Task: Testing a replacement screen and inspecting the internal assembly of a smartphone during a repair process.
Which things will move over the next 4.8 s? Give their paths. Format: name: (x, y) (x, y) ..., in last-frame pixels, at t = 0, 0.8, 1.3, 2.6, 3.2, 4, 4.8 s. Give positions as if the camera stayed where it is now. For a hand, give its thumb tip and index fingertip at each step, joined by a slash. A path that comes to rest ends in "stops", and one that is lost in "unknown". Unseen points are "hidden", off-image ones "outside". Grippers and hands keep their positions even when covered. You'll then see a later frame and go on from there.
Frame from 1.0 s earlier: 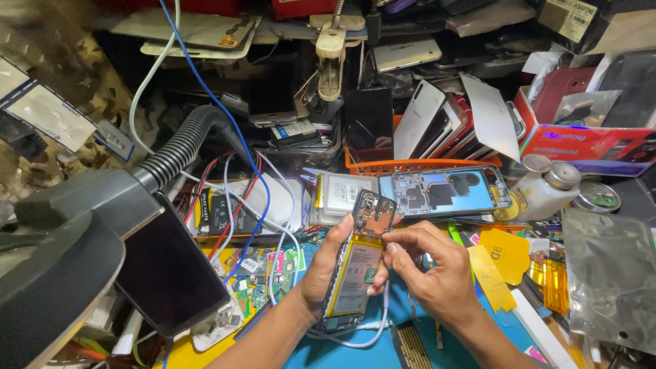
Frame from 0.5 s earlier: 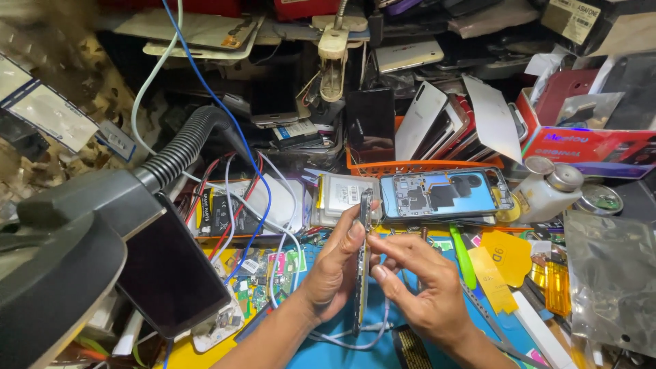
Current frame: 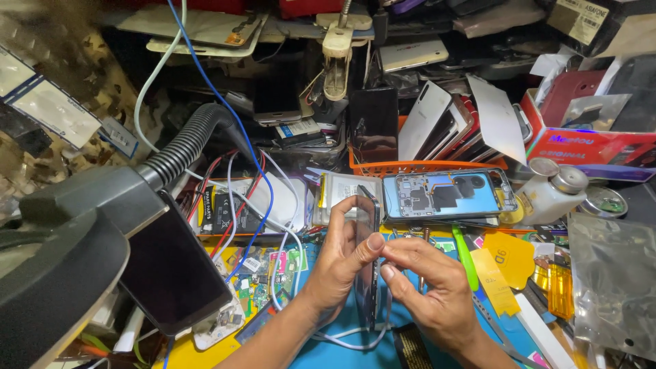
opened smartphone without back cover: (368, 256) (365, 245) (366, 247) (361, 263) (361, 266) (361, 264) (356, 247)
yellow-edged phone battery: hidden hidden hidden (358, 279) (359, 281) (359, 279) (359, 263)
left hand: (381, 238)/(370, 209) (384, 245)/(355, 196) (385, 244)/(355, 197) (352, 214)/(406, 226) (355, 217)/(408, 228) (353, 216)/(402, 240) (328, 213)/(387, 219)
right hand: (385, 270)/(377, 252) (386, 270)/(381, 255) (385, 268)/(381, 255) (396, 249)/(388, 239) (396, 248)/(390, 242) (403, 249)/(399, 242) (372, 263)/(380, 242)

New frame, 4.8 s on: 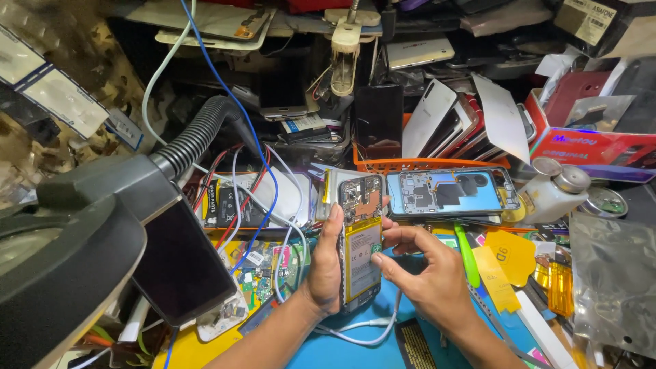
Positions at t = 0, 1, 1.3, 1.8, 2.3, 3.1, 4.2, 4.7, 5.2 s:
opened smartphone without back cover: (361, 242) (364, 247) (364, 247) (356, 220) (336, 233) (358, 248) (372, 260) (373, 259) (367, 257)
yellow-edged phone battery: (363, 258) (367, 262) (367, 262) (369, 259) (381, 243) (447, 188) (455, 190) stops
left hand: (333, 208)/(391, 215) (339, 218)/(394, 227) (343, 218)/(389, 217) (328, 212)/(385, 220) (304, 202)/(362, 205) (329, 196)/(394, 213) (358, 212)/(409, 231) (356, 209)/(409, 226) (348, 203)/(391, 229)
right hand: (376, 258)/(384, 238) (387, 257)/(381, 249) (386, 255)/(383, 239) (385, 258)/(386, 237) (399, 242)/(397, 227) (456, 170)/(443, 165) (379, 236)/(384, 235) (389, 238)/(393, 231) (373, 245)/(377, 240)

